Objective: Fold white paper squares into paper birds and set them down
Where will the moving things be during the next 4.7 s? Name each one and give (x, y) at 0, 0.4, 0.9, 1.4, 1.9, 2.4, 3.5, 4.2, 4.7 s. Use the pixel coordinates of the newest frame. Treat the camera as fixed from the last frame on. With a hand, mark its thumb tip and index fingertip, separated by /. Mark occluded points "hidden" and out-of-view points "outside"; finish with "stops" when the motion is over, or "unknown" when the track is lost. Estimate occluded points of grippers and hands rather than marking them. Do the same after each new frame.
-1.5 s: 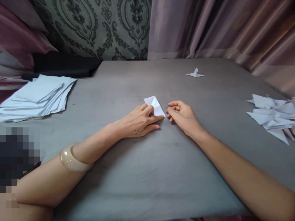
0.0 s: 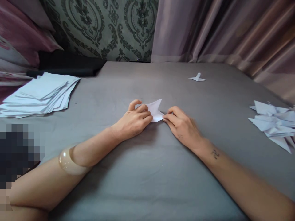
left hand: (150, 118)/(150, 123) (155, 116)/(151, 119) (156, 116)/(153, 117) (156, 116)/(153, 116) (145, 111)/(152, 109) (153, 114)/(153, 113) (159, 125)/(160, 122) (160, 125)/(159, 122) (156, 123)/(156, 122)
right hand: (166, 119)/(164, 120) (165, 117)/(164, 120) (166, 116)/(167, 117) (169, 116)/(162, 117) (167, 121)/(158, 120) (166, 121)/(158, 121) (176, 117)/(170, 117) (174, 117)/(170, 115) (165, 116)/(166, 117)

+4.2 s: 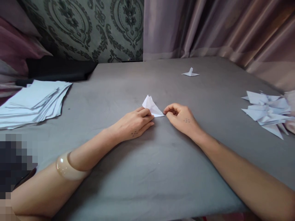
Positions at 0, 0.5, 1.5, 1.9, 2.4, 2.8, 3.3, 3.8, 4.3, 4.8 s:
left hand: (154, 124)/(154, 121) (149, 122)/(150, 121) (149, 118)/(145, 121) (151, 114)/(147, 117) (151, 114)/(148, 117) (143, 116)/(143, 99) (140, 117)/(149, 110) (146, 109)/(147, 111) (148, 112)/(147, 113) (147, 112)/(152, 108)
right hand: (168, 114)/(164, 113) (159, 114)/(160, 114) (161, 117)/(161, 119) (160, 116)/(163, 118) (166, 116)/(159, 117) (164, 120)/(155, 120) (164, 122)/(151, 118) stops

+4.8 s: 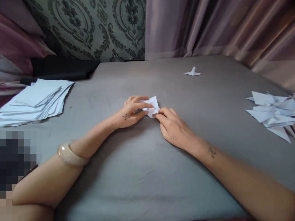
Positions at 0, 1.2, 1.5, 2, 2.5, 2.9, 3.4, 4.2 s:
left hand: (147, 112)/(152, 108) (150, 123)/(155, 120) (151, 125)/(157, 120) (154, 125)/(161, 119) (153, 124)/(159, 120) (147, 114)/(150, 111) (144, 113)/(154, 108) (148, 101)/(148, 103)
right hand: (164, 122)/(153, 119) (168, 121)/(158, 120) (172, 119)/(164, 121) (173, 112)/(168, 113) (173, 112)/(168, 113) (168, 114)/(163, 111) (169, 119)/(160, 111) (174, 103)/(174, 91)

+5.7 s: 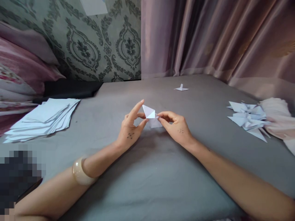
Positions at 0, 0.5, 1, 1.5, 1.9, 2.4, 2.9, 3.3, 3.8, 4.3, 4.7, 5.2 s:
white folded paper: (151, 116) (154, 119) (154, 120) (154, 119) (153, 125) (154, 129) (153, 128) (153, 126) (149, 123) (150, 123) (151, 121) (152, 123)
left hand: (147, 120)/(145, 104) (149, 120)/(149, 116) (152, 122)/(151, 120) (150, 122)/(150, 122) (152, 125)/(150, 125) (154, 126)/(152, 126) (154, 124)/(151, 124) (150, 120)/(150, 122) (148, 116)/(147, 119) (148, 117)/(149, 119) (147, 116)/(146, 119) (149, 121)/(149, 119)
right hand: (160, 119)/(157, 116) (160, 118)/(157, 114) (158, 120)/(157, 118) (159, 119)/(158, 119) (156, 124)/(154, 124) (157, 123)/(155, 125) (156, 127)/(155, 122) (157, 121)/(157, 121) (155, 127)/(156, 121) (152, 131)/(156, 126) (153, 131)/(159, 120) (158, 122)/(159, 118)

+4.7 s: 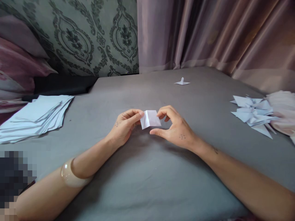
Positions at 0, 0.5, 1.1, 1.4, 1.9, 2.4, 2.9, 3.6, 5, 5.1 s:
white folded paper: (150, 119) (151, 121) (152, 119) (152, 118) (153, 113) (153, 115) (154, 118) (151, 118) (148, 124) (149, 124)
left hand: (145, 113)/(144, 116) (147, 119)/(148, 117) (151, 122)/(150, 115) (152, 126)/(150, 113) (149, 119)/(148, 117) (151, 123)/(150, 121) (152, 119)/(150, 119) (148, 124)/(151, 123) (151, 118)/(148, 118) (151, 118)/(149, 119)
right hand: (152, 129)/(158, 118) (158, 120)/(158, 115) (156, 123)/(156, 116) (156, 124)/(156, 115) (158, 118)/(159, 115) (161, 117)/(160, 117) (161, 121)/(157, 122) (158, 124)/(155, 122) (150, 119)/(152, 117) (150, 118)/(153, 116)

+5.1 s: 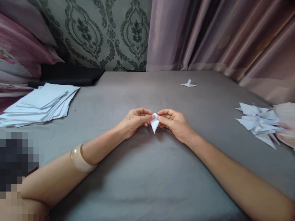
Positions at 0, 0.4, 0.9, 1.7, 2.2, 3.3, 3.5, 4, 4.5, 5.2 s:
white folded paper: (155, 122) (156, 119) (156, 120) (156, 112) (156, 113) (160, 115) (160, 115) (159, 116) (155, 106) hidden
left hand: (158, 116)/(155, 117) (159, 117)/(154, 120) (158, 117)/(157, 113) (156, 117)/(155, 109) (158, 118)/(155, 115) (160, 119)/(159, 117) (159, 120)/(160, 118) (159, 120)/(159, 117) (155, 108)/(154, 108) (153, 94)/(152, 98)
right hand: (157, 116)/(159, 115) (159, 115)/(161, 112) (161, 116)/(161, 114) (159, 117)/(158, 117) (161, 120)/(159, 121) (164, 120)/(162, 120) (164, 120)/(162, 119) (165, 120)/(162, 119) (158, 109)/(156, 109) (155, 99)/(152, 98)

